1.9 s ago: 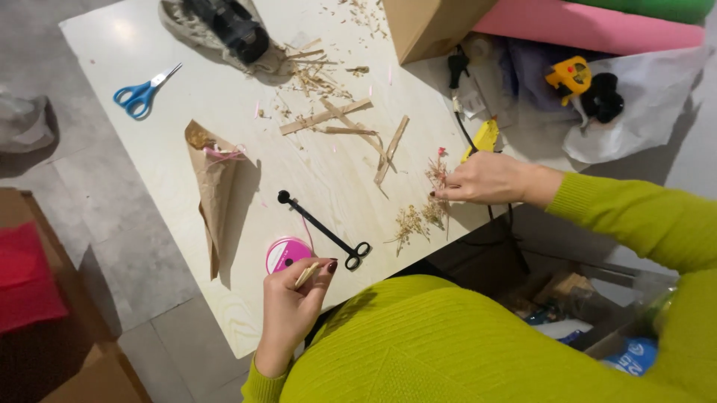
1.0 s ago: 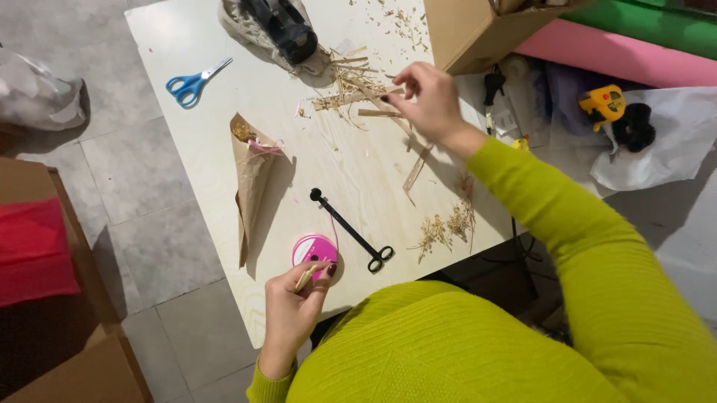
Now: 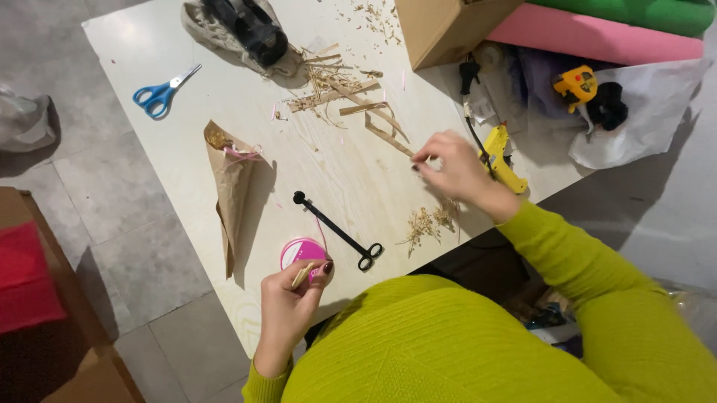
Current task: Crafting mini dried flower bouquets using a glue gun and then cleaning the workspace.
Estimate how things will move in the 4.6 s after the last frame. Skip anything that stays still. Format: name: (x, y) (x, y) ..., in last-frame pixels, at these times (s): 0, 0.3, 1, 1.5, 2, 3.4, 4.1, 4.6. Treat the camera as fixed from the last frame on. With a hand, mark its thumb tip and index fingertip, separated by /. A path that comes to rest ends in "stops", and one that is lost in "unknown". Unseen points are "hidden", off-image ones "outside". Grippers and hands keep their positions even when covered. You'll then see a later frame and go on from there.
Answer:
small bundle of flat wooden sticks: (303, 274) (302, 276) (298, 277) (297, 277) (289, 284) (303, 244) (274, 335) outside
black wick trimmer: (338, 231) (338, 231) (338, 231) (338, 231) (338, 231) (338, 231) (332, 211) (350, 175)
thin curved kraft paper strip: (379, 113) (379, 113) (379, 113) (360, 106) (343, 86) (361, 87) stops
left hand: (324, 270)/(324, 264) (325, 268)/(324, 264) (316, 272)/(319, 264) (315, 274)/(319, 264) (310, 275)/(310, 269) (319, 244)/(338, 256) (287, 326)/(306, 337) (110, 395)/(128, 398)
right hand: (417, 166)/(416, 161) (382, 169)/(388, 165) (387, 169)/(393, 168) (373, 101)/(374, 100) (361, 80)/(365, 70) (402, 109)/(394, 89) (344, 232)/(350, 210) (361, 186)/(377, 176)

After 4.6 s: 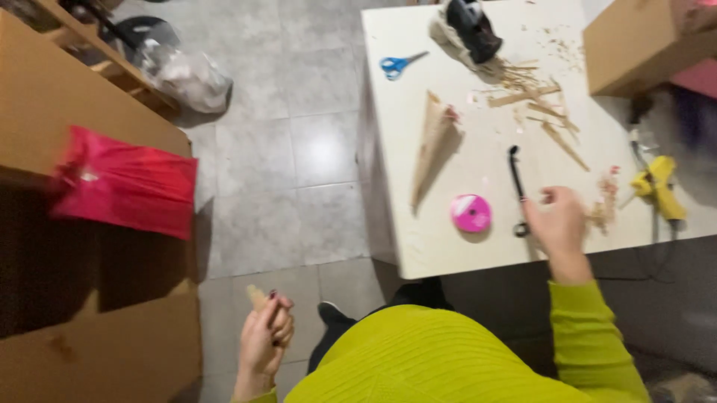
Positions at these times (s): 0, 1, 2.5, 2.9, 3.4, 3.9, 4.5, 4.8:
small bundle of flat wooden sticks: (258, 298) (312, 20) hidden hidden hidden hidden hidden hidden
left hand: (271, 298)/(284, 306) (294, 23)/(300, 18) outside outside outside outside outside outside
right hand: (528, 200)/(546, 196) (312, 26)/(311, 29) (436, 4)/(437, 12) (420, 1)/(416, 12) (253, 72)/(252, 80) outside outside outside

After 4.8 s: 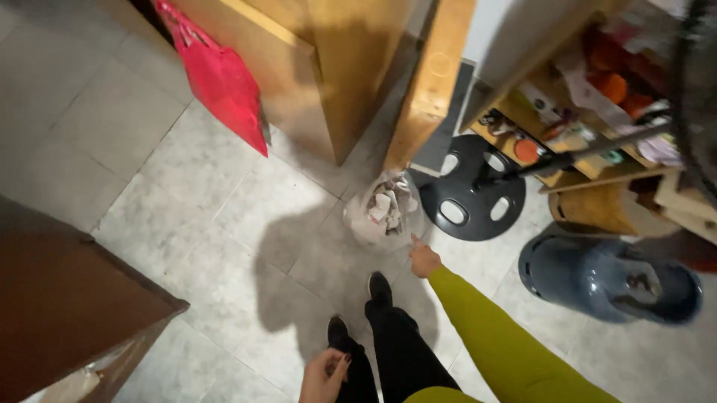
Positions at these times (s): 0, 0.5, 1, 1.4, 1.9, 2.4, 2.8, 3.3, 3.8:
clear plastic trash bag: (383, 213) (381, 192) (353, 205) (163, 75) outside outside outside outside outside
left hand: (346, 355)/(347, 365) (339, 293)/(341, 298) (303, 251)/(303, 255) (123, 64)/(89, 76) outside outside outside outside outside
right hand: (414, 263)/(410, 254) (391, 226)/(384, 225) (344, 223)/(343, 224) (191, 66)/(182, 73) outside outside outside outside outside

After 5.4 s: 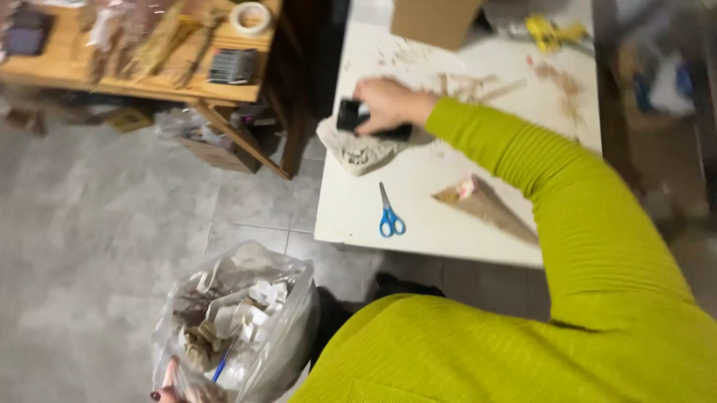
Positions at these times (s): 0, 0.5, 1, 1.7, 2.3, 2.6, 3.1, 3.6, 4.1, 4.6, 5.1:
clear plastic trash bag: hidden hidden (223, 236) (246, 222) (248, 173) (246, 148) (271, 124) (298, 95) (312, 105) (311, 100) (308, 108)
black tape dispenser: (373, 120) (599, 164) (592, 187) (571, 160) stops
beige cloth rag: (358, 151) (358, 151) (358, 151) (351, 132) (408, 36) (439, 6) outside (440, 26) (432, 30) (567, 49) (546, 102)
right hand: (360, 134)/(361, 108) (573, 163)/(610, 131) (576, 179)/(617, 190) (371, 134)/(368, 131) (420, 34)/(417, 20) (448, 8)/outside outside (450, 26)/(446, 16) (442, 32)/(435, 22) (618, 38)/(612, 49) (543, 98)/(577, 92)

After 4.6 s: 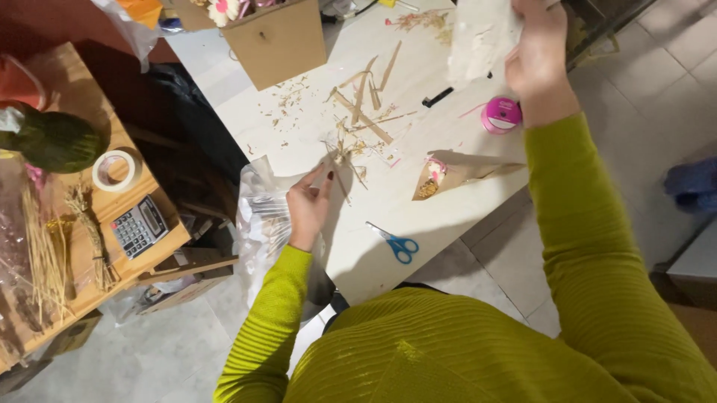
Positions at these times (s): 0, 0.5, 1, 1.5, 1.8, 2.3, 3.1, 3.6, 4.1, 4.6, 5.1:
clear plastic trash bag: (269, 229) (271, 240) (250, 263) (247, 262) (263, 239) (259, 245) (271, 228) (275, 224) (274, 221) (266, 222) (268, 223)
beige cloth rag: (482, 39) (481, 77) (402, 110) stops
pile of dried stem scraps: (350, 149) (350, 149) (350, 149) (350, 149) (350, 149) (350, 149) (350, 155) (341, 172) (341, 182) (326, 197) (321, 178)
left hand: (328, 179)/(323, 166) (259, 237)/(230, 219) (196, 270)/(213, 260) (192, 267)/(211, 260) (218, 228)/(234, 239) (217, 214)/(240, 214) (227, 196)/(251, 197) (228, 191)/(251, 189) (229, 191)/(250, 189) (218, 196)/(242, 194) (224, 198)/(245, 199)
right hand: (527, 5)/(528, 17) (477, 76)/(504, 51) (306, 289)/(275, 265) (302, 283)/(297, 280) (302, 268)/(294, 260) (287, 291)/(283, 284) (334, 104)/(333, 80) (289, 99)/(280, 76) (296, 140)/(283, 124) (262, 154)/(247, 132) (332, 98)/(331, 71)

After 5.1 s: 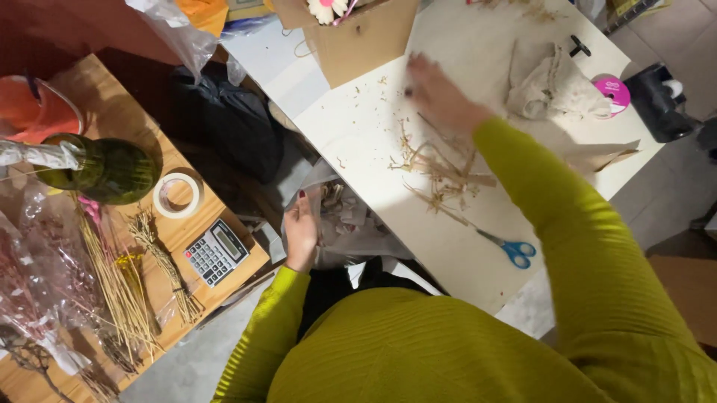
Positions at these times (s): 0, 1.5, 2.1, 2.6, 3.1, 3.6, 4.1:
wide kraft paper strip: (462, 176) (462, 176) (430, 151) (397, 218) hidden hidden hidden
pile of dried stem scraps: (439, 170) (439, 170) (416, 152) (400, 189) (335, 205) (345, 224) (341, 206)
right hand: (413, 88)/(413, 61) (457, 212)/(460, 200) (455, 145)/(483, 120) (403, 206)/(409, 159) (344, 226)/(334, 224) (394, 240)/(387, 222) (419, 140)/(427, 112)

